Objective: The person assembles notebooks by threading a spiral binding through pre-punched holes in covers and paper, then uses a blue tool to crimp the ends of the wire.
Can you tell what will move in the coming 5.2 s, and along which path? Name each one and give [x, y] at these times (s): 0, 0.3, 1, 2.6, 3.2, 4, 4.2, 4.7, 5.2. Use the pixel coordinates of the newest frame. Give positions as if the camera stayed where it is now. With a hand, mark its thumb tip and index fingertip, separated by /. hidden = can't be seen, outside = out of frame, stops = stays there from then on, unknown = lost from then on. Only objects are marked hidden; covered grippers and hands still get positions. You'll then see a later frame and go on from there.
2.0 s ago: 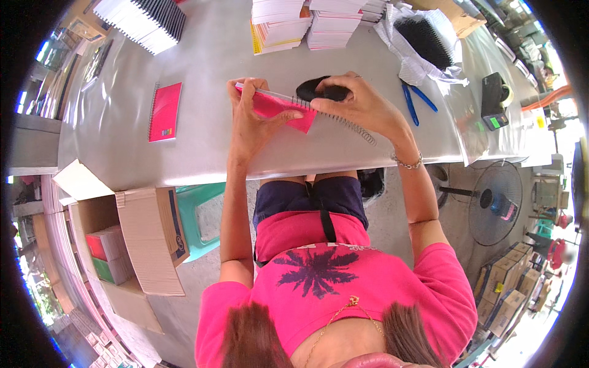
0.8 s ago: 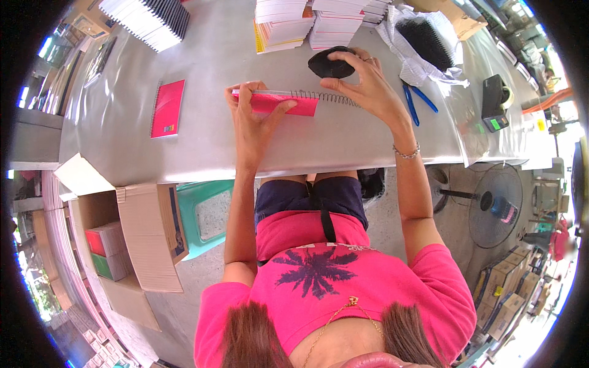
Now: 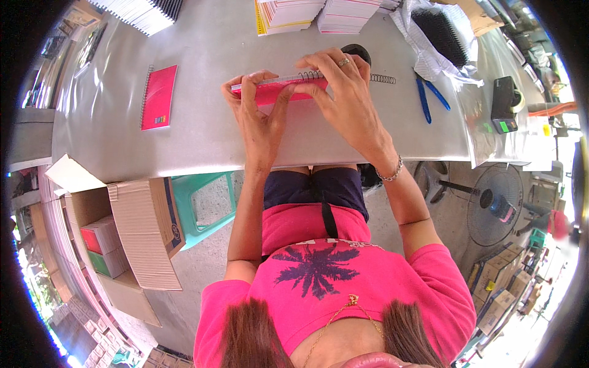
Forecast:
black spiral coil: [348, 77] [348, 75] [349, 85] [349, 90] [345, 97] [335, 104] [340, 103] [342, 107] [300, 86]
black curved rubber pad: [356, 56] [356, 56] [356, 56] [356, 56] [345, 65] [314, 74] [330, 74] [302, 85] [304, 64]
left hand: [290, 90]/[271, 77] [291, 91]/[272, 78] [291, 92]/[274, 82] [295, 96]/[277, 82] [289, 100]/[257, 74] [293, 99]/[246, 69] [290, 99]/[247, 71] [289, 100]/[245, 68] [285, 92]/[251, 69]
right hand: [307, 81]/[302, 76] [299, 86]/[300, 73] [305, 89]/[303, 76] [307, 93]/[306, 78] [345, 89]/[349, 60] [339, 97]/[312, 79] [357, 89]/[318, 75] [316, 108]/[291, 81] [308, 78]/[296, 62]

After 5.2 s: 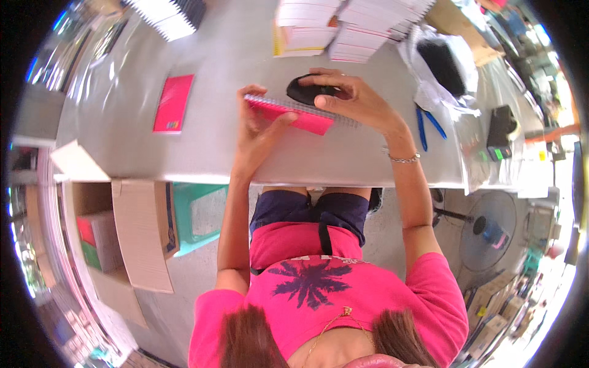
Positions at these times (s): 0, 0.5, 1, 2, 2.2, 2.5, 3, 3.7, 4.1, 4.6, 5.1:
pink notebook: [289, 115] [301, 114] [305, 115] [239, 101] [175, 90] [172, 101] [168, 108] [171, 101] stops
black spiral coil: [306, 109] [313, 105] [315, 103] [243, 76] [188, 75] [186, 105] [182, 114] [184, 107] stops
blue-handled pliers: [426, 121] [418, 114] [303, 140] [363, 117] [406, 105] [404, 104] [403, 105] [407, 111] stops
left hand: [292, 115]/[262, 90] [278, 111]/[270, 101] [280, 114]/[277, 101] [209, 98]/[210, 81] [150, 67]/[163, 50] [167, 81]/[180, 63] [162, 136]/[167, 112] [161, 129]/[168, 108] [151, 126]/[159, 102] [104, 174]/[91, 136] [283, 46]/outside
right hand: [314, 104]/[305, 87] [412, 121]/[433, 109] [305, 157]/[314, 129] [357, 122]/[360, 108] [400, 107]/[407, 97] [399, 106]/[406, 95] [399, 106]/[405, 95] [464, 29]/[460, 21] outside outside outside

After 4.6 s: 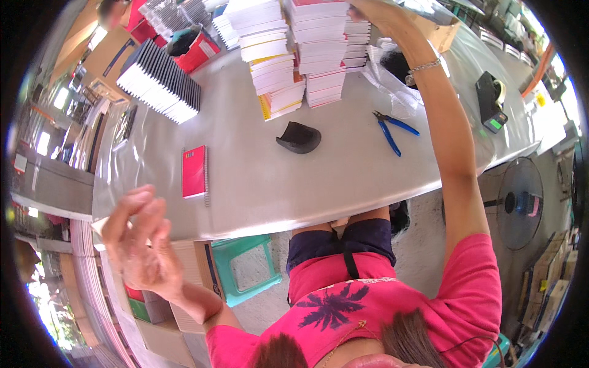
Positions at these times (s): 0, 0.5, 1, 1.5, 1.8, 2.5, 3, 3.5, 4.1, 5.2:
pink notebook: [318, 3] [327, 3] [292, 140] [283, 173] [287, 169] stops
black spiral coil: hidden hidden hidden hidden [417, 55] [350, 143] [350, 152] [351, 150] [350, 149] [340, 158]
left hand: [159, 215]/[149, 193] [251, 122]/[233, 87] [270, 141]/[273, 127] [314, 173]/[299, 163] [323, 165]/[300, 157] [322, 163]/[305, 157] [322, 164]/[305, 156] [316, 162]/[305, 155] [310, 165]/[305, 153] [306, 171]/[305, 156]
right hand: outside outside [398, 60]/[401, 50] [408, 68]/[407, 62] [414, 55]/[411, 52] [340, 151]/[332, 140] [338, 158]/[331, 151] [328, 157]/[330, 150] [325, 159]/[319, 150] [320, 164]/[318, 153]

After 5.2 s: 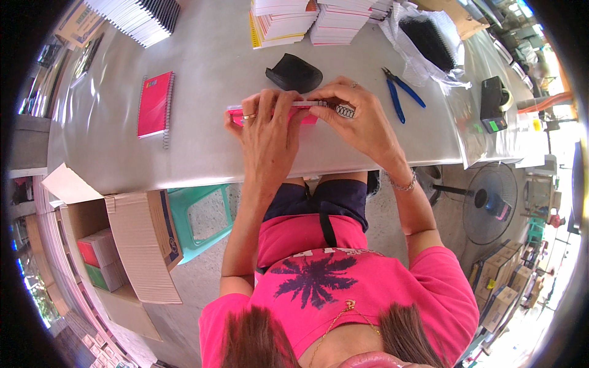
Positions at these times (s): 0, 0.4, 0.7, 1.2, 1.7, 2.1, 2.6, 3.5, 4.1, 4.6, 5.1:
black curved rubber pad: [294, 74] [294, 74] [294, 74] [303, 71] [322, 93] [317, 93] [323, 111] [299, 112] [282, 98] [302, 66] [302, 66]
blue-handled pliers: [399, 89] [399, 89] [399, 89] [399, 89] [399, 89] [399, 89] [399, 89] [399, 89] [399, 89] [399, 89] [355, 91]
pink notebook: [273, 115] [275, 116] [273, 116] [251, 121] [262, 117] [263, 113] [267, 113] [265, 116] [268, 111] [281, 101] [283, 97]
black spiral coil: [341, 109] [342, 110] [342, 112] [331, 136] [339, 134] [343, 130] [339, 131] [320, 132] [297, 117] [287, 86] [289, 81]
left hand: [293, 116]/[296, 98] [294, 115]/[274, 93] [295, 118]/[260, 102] [272, 128]/[235, 108] [286, 127]/[245, 102] [288, 124]/[245, 100] [289, 125]/[228, 82] [283, 128]/[224, 79] [282, 128]/[233, 79] [269, 100]/[241, 87] [255, 106]/[252, 93]
right hand: [315, 111]/[314, 98] [314, 111]/[318, 98] [313, 116]/[317, 101] [308, 93]/[310, 70] [339, 107]/[313, 90] [319, 115]/[318, 93] [337, 125]/[316, 104] [309, 130]/[290, 102] [298, 136]/[279, 110] [364, 74]/[379, 55] [343, 107]/[354, 82]

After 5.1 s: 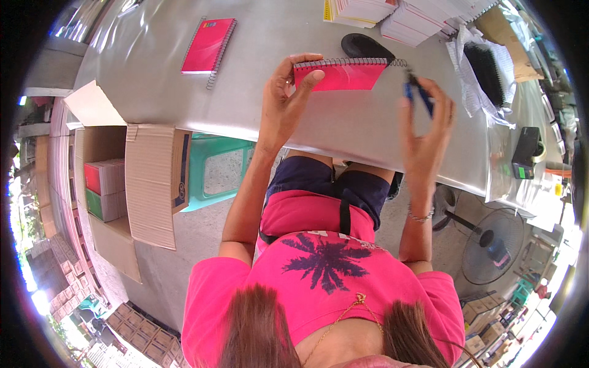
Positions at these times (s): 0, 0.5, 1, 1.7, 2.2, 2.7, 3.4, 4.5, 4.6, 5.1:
blue-handled pliers: [417, 91] [321, 102] [347, 116] [437, 105] stops
pink notebook: [341, 75] [344, 73] [327, 69] [209, 43] stops
black spiral coil: [352, 62] [348, 62] [328, 49] [193, 33] stops
pink notebook: hidden hidden hidden hidden hidden hidden [357, 74] [326, 84] stops
left hand: [316, 74]/[316, 61] [305, 83]/[318, 64] [292, 66]/[294, 47] [185, 53]/[180, 54] [186, 54]/[180, 55] [198, 9]/[185, 2] [333, 70]/[339, 47] [363, 97]/[343, 75] stops
right hand: [401, 102]/[417, 83] [321, 116]/[324, 86] [353, 99]/[344, 95] [490, 41]/[490, 36] unknown

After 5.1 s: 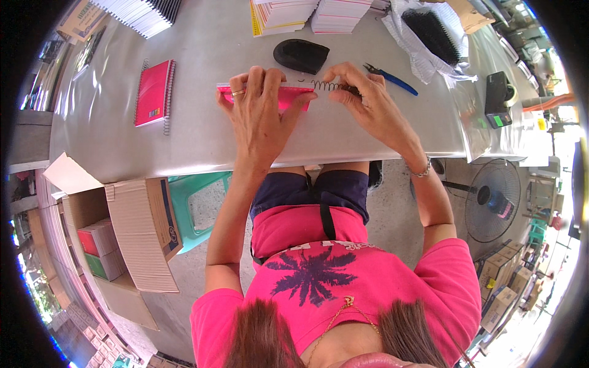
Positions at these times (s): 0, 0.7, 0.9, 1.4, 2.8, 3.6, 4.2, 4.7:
black curved rubber pad: [301, 56] [301, 56] [301, 56] [301, 56] [297, 54] [301, 95] [300, 90] [299, 74]
pink notebook: [266, 97] [267, 96] [267, 96] [268, 97] [248, 102] [248, 101] [256, 102] [263, 102]
black spiral coil: [350, 89] [355, 86] [355, 85] [335, 89] [323, 113] [331, 121] [328, 124] [324, 118]
left hand: [309, 97]/[282, 83] [300, 90]/[283, 82] [298, 91]/[284, 82] [290, 94]/[285, 80] [279, 110]/[227, 82] [273, 109]/[226, 78] [279, 113]/[235, 78] [283, 113]/[239, 77]
right hand: [335, 93]/[327, 85] [316, 84]/[320, 81] [315, 87]/[317, 77] [314, 91]/[312, 76] [295, 78]/[298, 58] [306, 113]/[300, 85] [303, 104]/[300, 90] [300, 90]/[301, 75]

